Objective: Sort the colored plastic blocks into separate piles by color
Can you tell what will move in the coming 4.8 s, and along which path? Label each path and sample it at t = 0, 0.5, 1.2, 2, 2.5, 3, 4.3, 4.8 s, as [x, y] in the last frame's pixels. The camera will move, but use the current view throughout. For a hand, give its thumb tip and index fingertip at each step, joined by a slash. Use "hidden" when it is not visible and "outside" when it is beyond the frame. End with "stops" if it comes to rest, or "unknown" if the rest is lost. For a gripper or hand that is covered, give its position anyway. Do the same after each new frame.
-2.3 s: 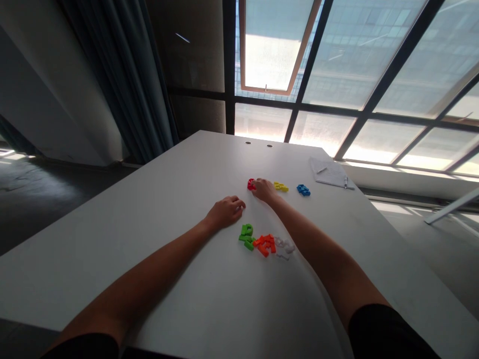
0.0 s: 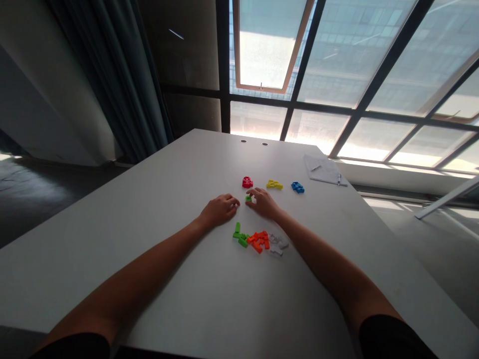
green plastic block: [237, 230] [238, 229] [243, 200] stops
green plastic block: [240, 236] [240, 236] [240, 236] [240, 236] [245, 222] [252, 206] [248, 201] [247, 201]
right hand: [247, 202]/[245, 194] [245, 218]/[238, 222] [247, 204]/[246, 204] [245, 211]/[240, 210] [246, 220]/[239, 222] [253, 209]/[254, 201] [256, 202]/[250, 197] [252, 211]/[248, 211]

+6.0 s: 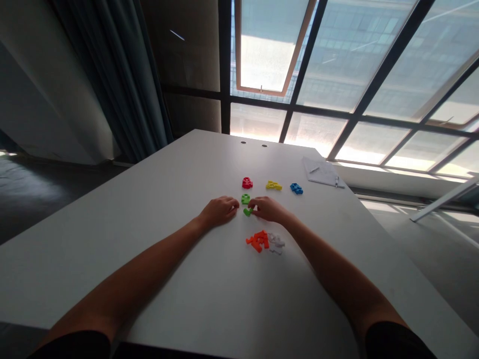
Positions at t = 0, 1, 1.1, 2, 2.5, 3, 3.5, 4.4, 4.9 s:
orange plastic block: [259, 234] [259, 234] [259, 234] [263, 228] [273, 202] stops
orange plastic block: [266, 239] [266, 239] [266, 239] [268, 234] [272, 220] [273, 220] [272, 211] [283, 202] [277, 199]
right hand: [252, 212]/[249, 211] [246, 206]/[247, 205] [246, 206]/[247, 206] [265, 227]/[261, 228] [276, 201]/[273, 202] [277, 220]/[273, 217] [276, 212]/[272, 212] [288, 204]/[285, 202] [280, 201]/[279, 198]

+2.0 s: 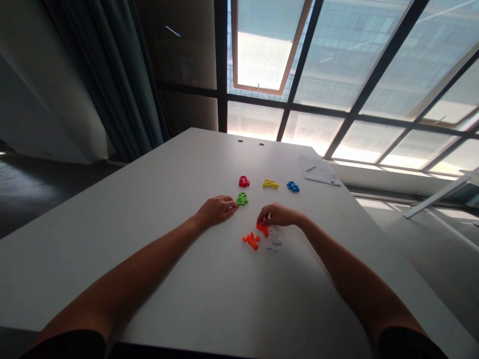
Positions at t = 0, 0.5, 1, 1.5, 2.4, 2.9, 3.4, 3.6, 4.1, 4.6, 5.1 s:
orange plastic block: [260, 226] [271, 201] [270, 199] stops
orange plastic block: [265, 232] [270, 219] [270, 218] [269, 210] [280, 200] [275, 197] stops
orange plastic block: [248, 238] [248, 238] [248, 238] [248, 238] [248, 238] [248, 238] [248, 238] [248, 238] [248, 238] [248, 238] [266, 215]
right hand: [262, 226]/[258, 226] [273, 199]/[271, 201] [275, 218]/[271, 216] [274, 210]/[270, 210] [285, 202]/[282, 200] [278, 200]/[276, 197] [273, 199]/[274, 193] [271, 199]/[272, 190] [273, 197]/[271, 193] [262, 218]/[259, 216] [269, 212]/[263, 215]

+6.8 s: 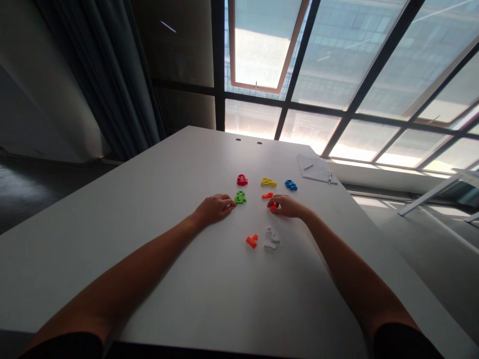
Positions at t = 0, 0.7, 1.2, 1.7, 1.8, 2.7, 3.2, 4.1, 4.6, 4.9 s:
orange plastic block: [273, 208] [272, 210] [267, 200] stops
orange plastic block: [252, 241] [252, 241] [252, 241] [252, 241] [252, 241] [252, 241] [252, 241] [272, 203] [274, 200] [274, 199]
right hand: [274, 211]/[269, 209] [274, 204]/[274, 202] [271, 200]/[269, 201] [272, 200]/[274, 190] [271, 199]/[273, 190] [270, 199]/[267, 192] [265, 207]/[261, 207] [277, 203]/[273, 204] [274, 204]/[276, 198] [277, 203]/[274, 192]

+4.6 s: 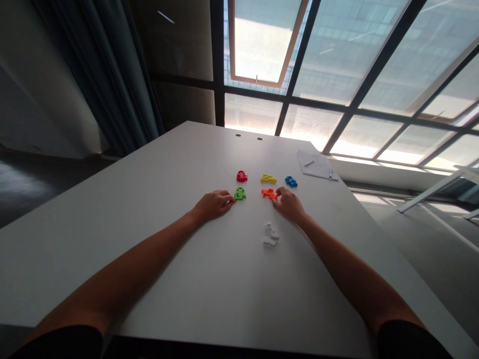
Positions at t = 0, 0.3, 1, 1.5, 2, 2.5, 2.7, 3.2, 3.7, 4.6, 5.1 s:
white plastic block: [269, 227] [269, 227] [269, 227] [269, 227] [294, 201] [296, 197] stops
white plastic block: [274, 235] [274, 235] [274, 235] [274, 235] [274, 235] [274, 235] [274, 235] [282, 213] [292, 199] stops
left hand: [232, 203]/[233, 204] [231, 203]/[233, 204] [231, 203]/[234, 204] [231, 204]/[232, 205] [217, 200]/[219, 200] [216, 197]/[218, 196] [216, 198]/[218, 196] [217, 197]/[220, 193] stops
right hand: [274, 200]/[275, 194] [277, 199]/[274, 188] [276, 198]/[275, 189] [271, 225]/[268, 225] [297, 201]/[297, 201] [292, 203]/[291, 204] [279, 222]/[275, 223] [286, 214]/[285, 213] [295, 201]/[294, 201] [295, 197]/[299, 186] [269, 238]/[268, 230]

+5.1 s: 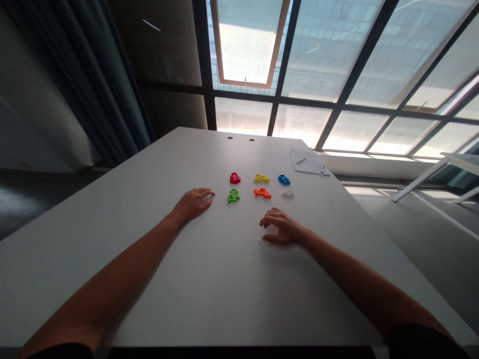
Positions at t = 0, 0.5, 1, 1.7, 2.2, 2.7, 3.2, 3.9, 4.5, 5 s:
white plastic block: [263, 242] [287, 207] [288, 201] [290, 198] stops
left hand: [210, 201]/[214, 196] [211, 200]/[214, 196] [210, 201]/[214, 196] [210, 200]/[214, 196] [211, 200]/[214, 196] [240, 219]/[242, 214] [245, 236]/[248, 212] stops
right hand: [264, 237]/[262, 229] [281, 208]/[280, 207] [286, 202]/[284, 202] [290, 199]/[288, 199] [290, 198]/[295, 184] [259, 222]/[257, 198] [247, 240]/[249, 211] [248, 236]/[249, 211] stops

